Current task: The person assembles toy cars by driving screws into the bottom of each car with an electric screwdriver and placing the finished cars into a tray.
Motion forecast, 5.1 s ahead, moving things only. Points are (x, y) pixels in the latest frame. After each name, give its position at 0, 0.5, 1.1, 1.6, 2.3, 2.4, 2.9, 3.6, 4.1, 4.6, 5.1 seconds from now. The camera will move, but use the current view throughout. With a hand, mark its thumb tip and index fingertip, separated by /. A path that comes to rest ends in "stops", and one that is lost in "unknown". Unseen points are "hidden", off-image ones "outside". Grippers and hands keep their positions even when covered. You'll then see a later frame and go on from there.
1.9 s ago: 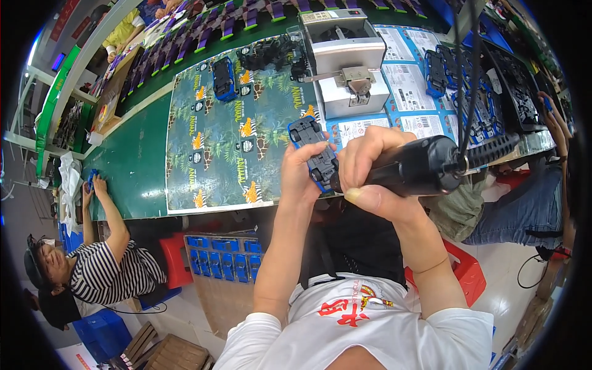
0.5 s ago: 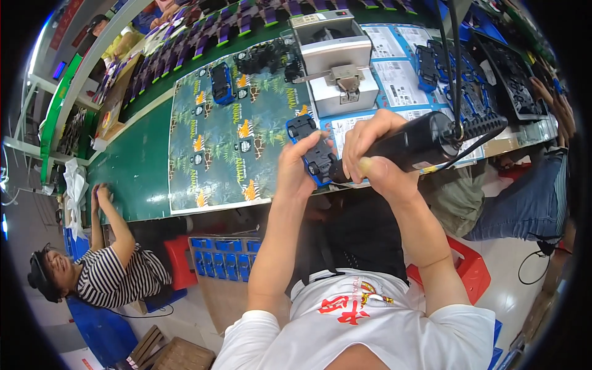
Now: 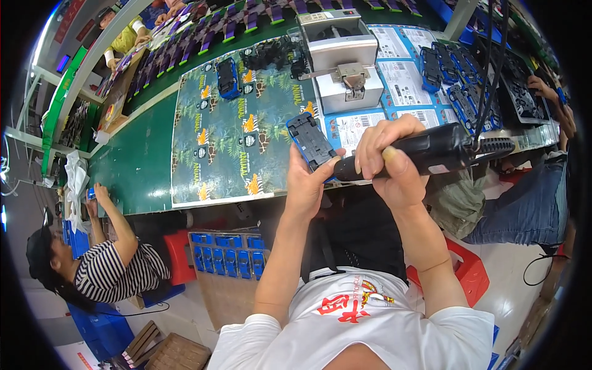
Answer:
black electric screwdriver: (412, 154) (409, 166) (384, 178) (406, 141) (362, 129) stops
blue toy car: (313, 146) (313, 140) (303, 143) (309, 145) (346, 221) (349, 221) (347, 238) (348, 242) (355, 240) (363, 244) (363, 242)
left hand: (336, 161)/(315, 135) (326, 153)/(302, 128) (307, 162)/(288, 143) (285, 161)/(294, 143) (335, 216)/(335, 200) (342, 217)/(339, 204) (345, 230)/(345, 228) (355, 238)/(349, 224) (365, 243)/(357, 226) (373, 246)/(366, 231) (375, 248)/(366, 240)
right hand: (392, 158)/(384, 144) (408, 158)/(394, 146) (385, 181)/(370, 159) (398, 122)/(399, 119) (353, 233)/(358, 204) (348, 238)/(354, 212) (341, 250)/(348, 233) (346, 256)/(352, 241) (371, 250)/(366, 229) (371, 250)/(367, 236) (361, 245)/(370, 238)

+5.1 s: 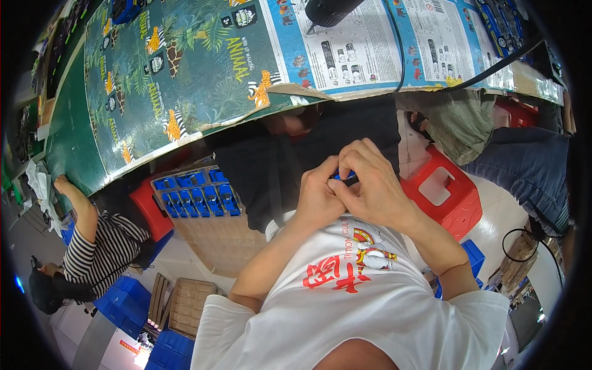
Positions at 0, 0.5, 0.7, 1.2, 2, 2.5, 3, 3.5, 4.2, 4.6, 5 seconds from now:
black electric screwdriver: (331, 8) (331, 8) (331, 8) (331, 8) (331, 8) (331, 8) (331, 8) outside (457, 71) (438, 49) (443, 49)
blue toy car: (343, 179) (344, 175) (337, 180) (336, 185) (322, 181) (327, 176) (308, 178) (250, 103) (270, 92) stops
left hand: (359, 184)/(347, 174) (359, 179)/(346, 166) (352, 177)/(342, 158) (342, 171)/(337, 154) (323, 170)/(322, 162) (325, 164)/(322, 157) (310, 155)/(315, 146) (244, 62)/(254, 54) (279, 46)/(273, 40) stops
right hand: (340, 185)/(353, 176) (340, 187)/(351, 169) (349, 181)/(354, 157) (333, 163)/(337, 158) (319, 189)/(326, 180) (324, 185)/(325, 160) (428, 91)/(447, 48) unknown

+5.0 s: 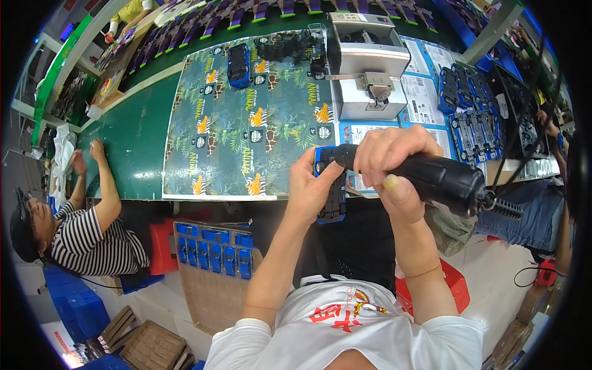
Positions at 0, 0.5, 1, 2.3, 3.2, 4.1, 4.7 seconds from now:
black electric screwdriver: (414, 173) (450, 187) (414, 208) (412, 200) (446, 168) (442, 215) (451, 224)
blue toy car: (330, 185) (321, 176) (315, 172) (314, 169) (271, 140) hidden hidden
left hand: (345, 161)/(340, 154) (329, 155)/(324, 143) (323, 155)/(312, 131) (281, 133)/(317, 133) (277, 177)/(277, 124) (412, 170)/(410, 151) (461, 151)/(447, 135)
right hand: (377, 187)/(392, 166) (473, 209)/(442, 171) (397, 236)/(388, 202) (420, 244)/(402, 201) (439, 164)/(437, 151) (425, 247)/(432, 220) (448, 254)/(455, 228)

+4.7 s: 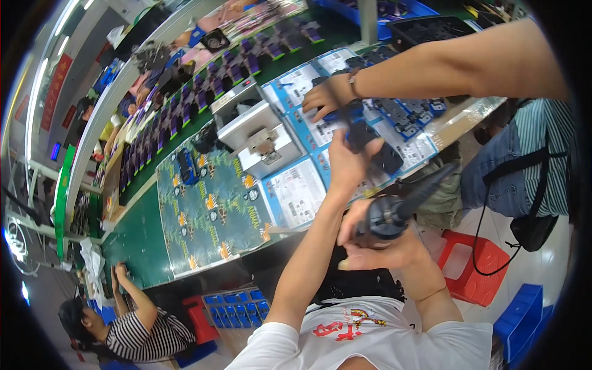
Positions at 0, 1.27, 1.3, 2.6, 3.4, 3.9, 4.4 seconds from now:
black electric screwdriver: (381, 222) (256, 191) (251, 189) (224, 112) (260, 180) (266, 192) (265, 153)
blue toy car: (375, 150) (158, 232) (159, 231) (170, 228) (161, 229) (162, 231) (189, 234)
left hand: (374, 144)/(358, 137) (279, 197)/(277, 192) (280, 197)/(277, 192) (273, 196)/(275, 191) (276, 196)/(275, 188) (278, 198)/(275, 190) (246, 197)/(249, 192)
right hand: (341, 265)/(342, 237) (254, 180)/(249, 172) (244, 180)/(241, 175) (200, 130)/(215, 132) (233, 188)/(248, 178) (237, 205)/(252, 191) (243, 152)/(248, 151)

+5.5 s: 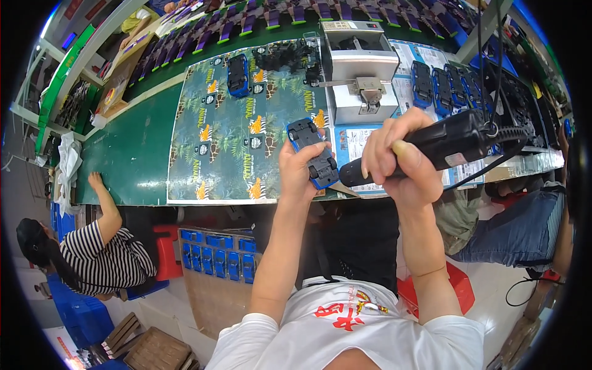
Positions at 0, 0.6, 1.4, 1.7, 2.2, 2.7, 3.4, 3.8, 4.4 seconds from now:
black electric screwdriver: (421, 150) (403, 157) (411, 176) (450, 172) (449, 160) (455, 210) (488, 218) (472, 182) (440, 84)
blue toy car: (313, 154) (316, 144) (322, 152) (292, 136) (132, 164) (149, 141) hidden hidden hidden
blue toy car: hidden hidden hidden hidden hidden (474, 134) (450, 153) (338, 173) (328, 180)
left hand: (322, 146)/(315, 131) (323, 148)/(318, 134) (287, 129)/(314, 128) (331, 166)/(318, 117) (208, 179)/(187, 148) (438, 149)/(433, 136) (449, 151)/(439, 133) (317, 137)/(342, 155) (334, 154)/(341, 156)
right hand: (406, 143)/(395, 139) (374, 174)/(375, 159) (375, 207)/(377, 175) (460, 183)/(444, 160) (448, 163)/(438, 151) (423, 239)/(426, 218) (462, 243)/(461, 220) (466, 192)/(457, 173) (426, 60)/(427, 58)

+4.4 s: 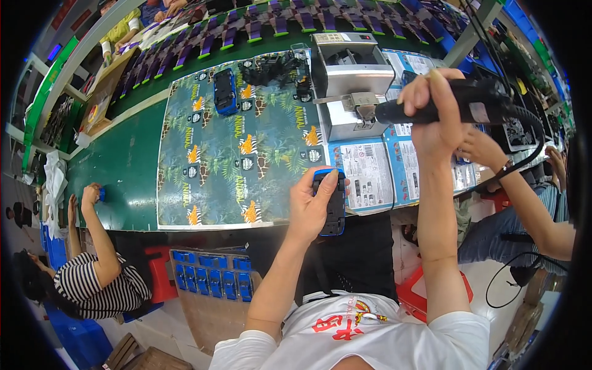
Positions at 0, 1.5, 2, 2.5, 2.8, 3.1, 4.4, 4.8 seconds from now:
black electric screwdriver: (444, 104) (411, 193) (417, 187) (462, 173) (448, 92) (415, 77) (399, 197) (388, 195)
blue toy car: (329, 202) (335, 203) (336, 205) (325, 193) (317, 182) (310, 177) (327, 173) (320, 173)
left hand: (332, 174)/(338, 173) (344, 179)/(342, 171) (343, 178)/(341, 171) (318, 158)/(321, 156) (324, 171)/(320, 153) (317, 171)/(302, 138) (343, 165)/(330, 142) (334, 157)/(327, 142)
right hand: (431, 80)/(431, 77) (384, 197)/(396, 182) (400, 186)/(400, 172) (477, 168)/(455, 146) (421, 63)/(421, 66) (376, 57)/(383, 67) (381, 212)/(383, 191) (388, 207)/(382, 185)

